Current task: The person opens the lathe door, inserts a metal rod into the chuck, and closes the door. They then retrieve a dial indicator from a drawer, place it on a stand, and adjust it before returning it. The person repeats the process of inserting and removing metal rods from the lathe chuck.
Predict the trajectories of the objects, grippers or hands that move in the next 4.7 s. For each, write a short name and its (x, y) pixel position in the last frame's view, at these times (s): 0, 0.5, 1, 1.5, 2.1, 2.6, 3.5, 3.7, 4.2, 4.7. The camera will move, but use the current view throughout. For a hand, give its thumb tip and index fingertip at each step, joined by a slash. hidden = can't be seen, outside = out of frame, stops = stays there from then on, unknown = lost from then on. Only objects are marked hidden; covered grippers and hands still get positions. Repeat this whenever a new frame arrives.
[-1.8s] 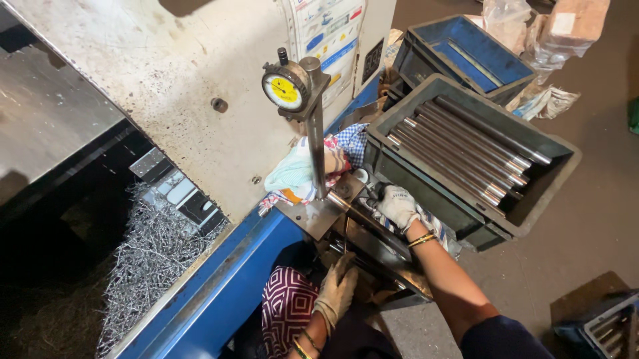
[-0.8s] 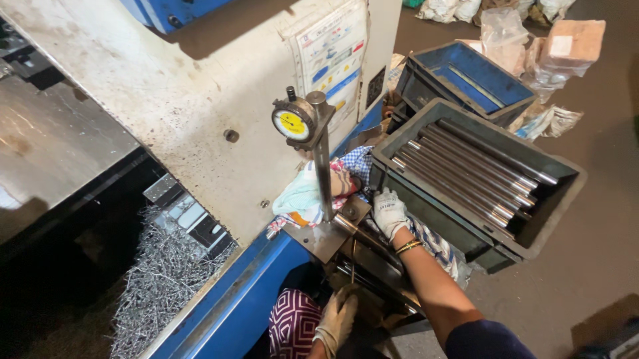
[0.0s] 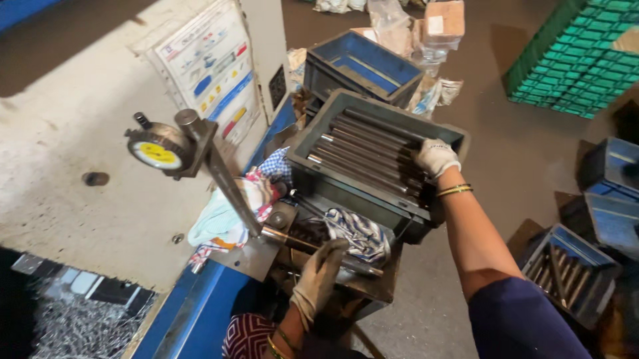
steel rod: hidden hidden (381, 134) (382, 134) (364, 220) (133, 323) (36, 353) outside outside outside
left hand: (339, 253)/(346, 246) (335, 250)/(344, 242) (340, 262)/(347, 255) (333, 263)/(344, 255) (326, 276)/(326, 244) outside/(121, 346) outside outside unknown
right hand: (410, 152)/(423, 149) (400, 157)/(425, 133) (391, 156)/(414, 125) (392, 165)/(409, 136) (384, 245)/(390, 231) (250, 321)/(225, 290) (12, 342)/(22, 342) outside outside outside

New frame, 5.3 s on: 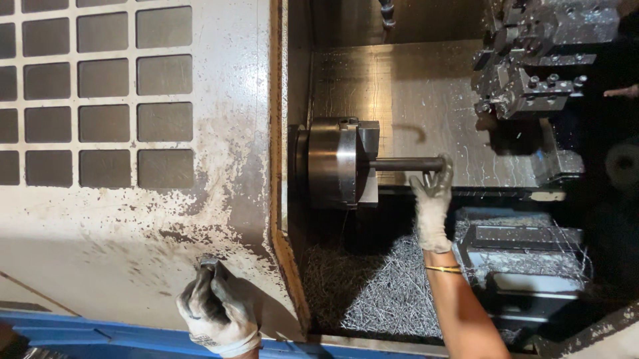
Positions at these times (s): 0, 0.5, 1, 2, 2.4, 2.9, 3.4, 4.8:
steel rod: (404, 164) (400, 161) (383, 162) (385, 164) (384, 163) (383, 163) (383, 164) (371, 167)
sliding lathe door with grid window: (138, 189) (162, 184) (151, 188) hidden hidden (158, 185) (161, 183) (67, 227)
right hand: (412, 182)/(449, 157) (397, 179)/(426, 152) (401, 146)/(395, 146) (408, 145)/(396, 155) (408, 144)/(396, 155) (406, 144)/(395, 155) (405, 144)/(394, 155) (427, 173)/(441, 158)

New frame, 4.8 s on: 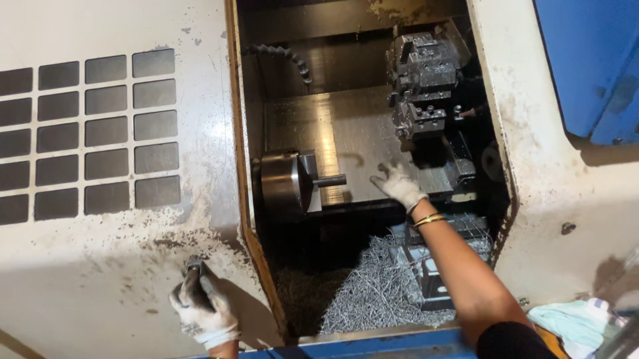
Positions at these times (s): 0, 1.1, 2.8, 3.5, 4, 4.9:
sliding lathe door with grid window: (120, 214) (158, 186) (170, 212) (181, 204) stops
left hand: (210, 280)/(199, 269) (218, 257)/(206, 251) (285, 277)/(275, 258) (324, 277)/(323, 259) stops
right hand: (373, 179)/(382, 167) (369, 152)/(372, 146) unknown

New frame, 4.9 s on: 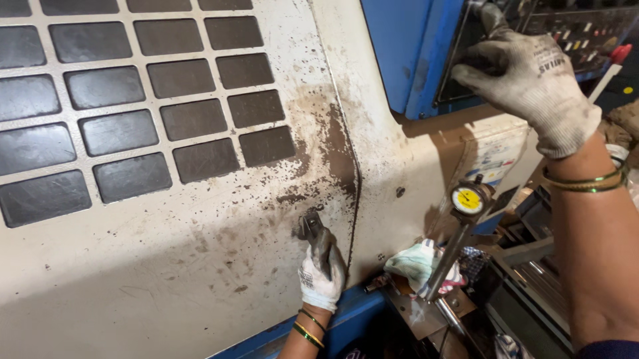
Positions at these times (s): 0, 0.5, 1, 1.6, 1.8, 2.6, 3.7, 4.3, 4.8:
steel rod: (458, 329) (458, 329) (458, 329) (482, 336) (522, 321) (531, 312) (536, 310) (530, 314) (468, 284)
sliding lathe door with grid window: (175, 194) (208, 190) (261, 189) stops
left hand: (333, 250)/(328, 231) (331, 247)/(322, 227) (363, 301)/(347, 275) outside/(430, 347) outside/(434, 354) outside outside outside (417, 353)/(414, 336)
right hand: (454, 75)/(468, 59) (516, 138)/(525, 120) (463, 317)/(481, 297) (459, 331)/(475, 324) (499, 327)/(511, 315) (507, 319)/(516, 305) (511, 311)/(525, 302) (500, 318)/(511, 306) (442, 291)/(447, 275)

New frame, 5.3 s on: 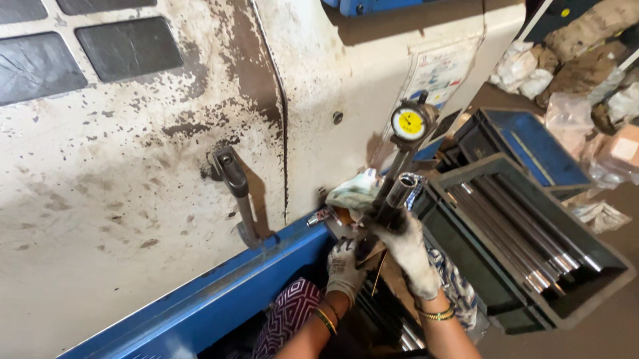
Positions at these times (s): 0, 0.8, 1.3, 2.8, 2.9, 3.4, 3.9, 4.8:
left hand: (368, 262)/(357, 237) (370, 252)/(359, 233) (367, 245)/(360, 232) (369, 250)/(360, 241) (370, 251)/(361, 241) (367, 256)/(362, 241) stops
right hand: (370, 226)/(374, 210) (362, 227)/(365, 213) (359, 220)/(366, 210) (361, 227)/(365, 220) (361, 227)/(365, 221) (397, 230)/(395, 216) (411, 234)/(423, 221) (419, 223)/(422, 216)

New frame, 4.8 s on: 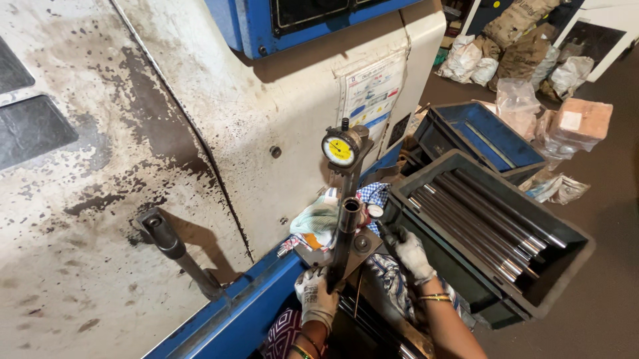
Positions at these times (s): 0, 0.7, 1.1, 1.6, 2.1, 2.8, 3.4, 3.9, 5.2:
bore gauge with white dial: (388, 235) (458, 202) (491, 116) (409, 112) (390, 119) (379, 123) (365, 122) (364, 126) (388, 224)
left hand: (341, 286)/(333, 267) (339, 256)/(319, 229) (335, 216)/(342, 191) (348, 234)/(341, 206) (336, 221)/(343, 217) (340, 229)/(346, 236) (330, 220)/(346, 238) (339, 230)/(344, 234) (351, 236)/(347, 214)
right hand: (387, 236)/(390, 228) (440, 222)/(442, 198) (446, 139)/(461, 104) (378, 132)/(390, 89) (359, 135)/(369, 96) (352, 146)/(360, 103) (338, 149)/(348, 104) (338, 150)/(349, 108) (385, 234)/(394, 222)

